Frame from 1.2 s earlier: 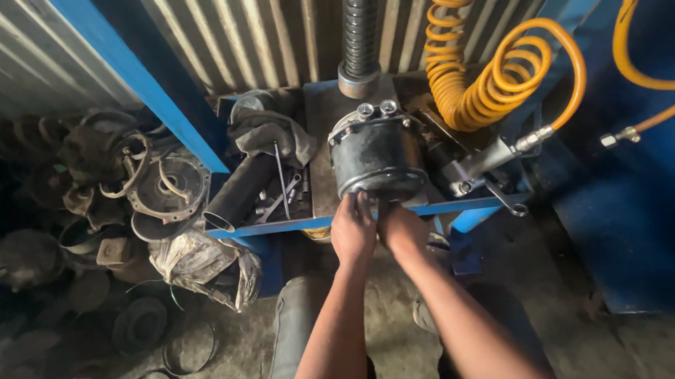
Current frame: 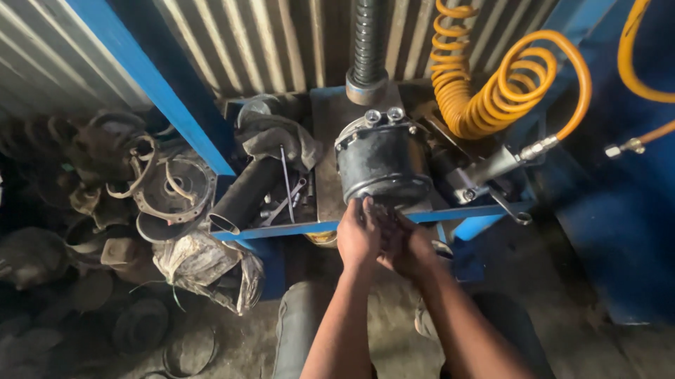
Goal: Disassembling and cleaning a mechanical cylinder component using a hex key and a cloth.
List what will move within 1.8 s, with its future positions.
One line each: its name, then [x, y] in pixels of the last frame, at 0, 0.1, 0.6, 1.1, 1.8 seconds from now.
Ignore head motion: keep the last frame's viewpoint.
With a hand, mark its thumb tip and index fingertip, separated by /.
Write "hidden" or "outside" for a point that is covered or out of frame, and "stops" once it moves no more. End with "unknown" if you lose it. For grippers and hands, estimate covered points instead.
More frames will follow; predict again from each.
right hand: [398, 214]/[381, 214] [398, 214]/[385, 213] [399, 214]/[382, 216] [393, 210]/[380, 228] [389, 214]/[394, 224]

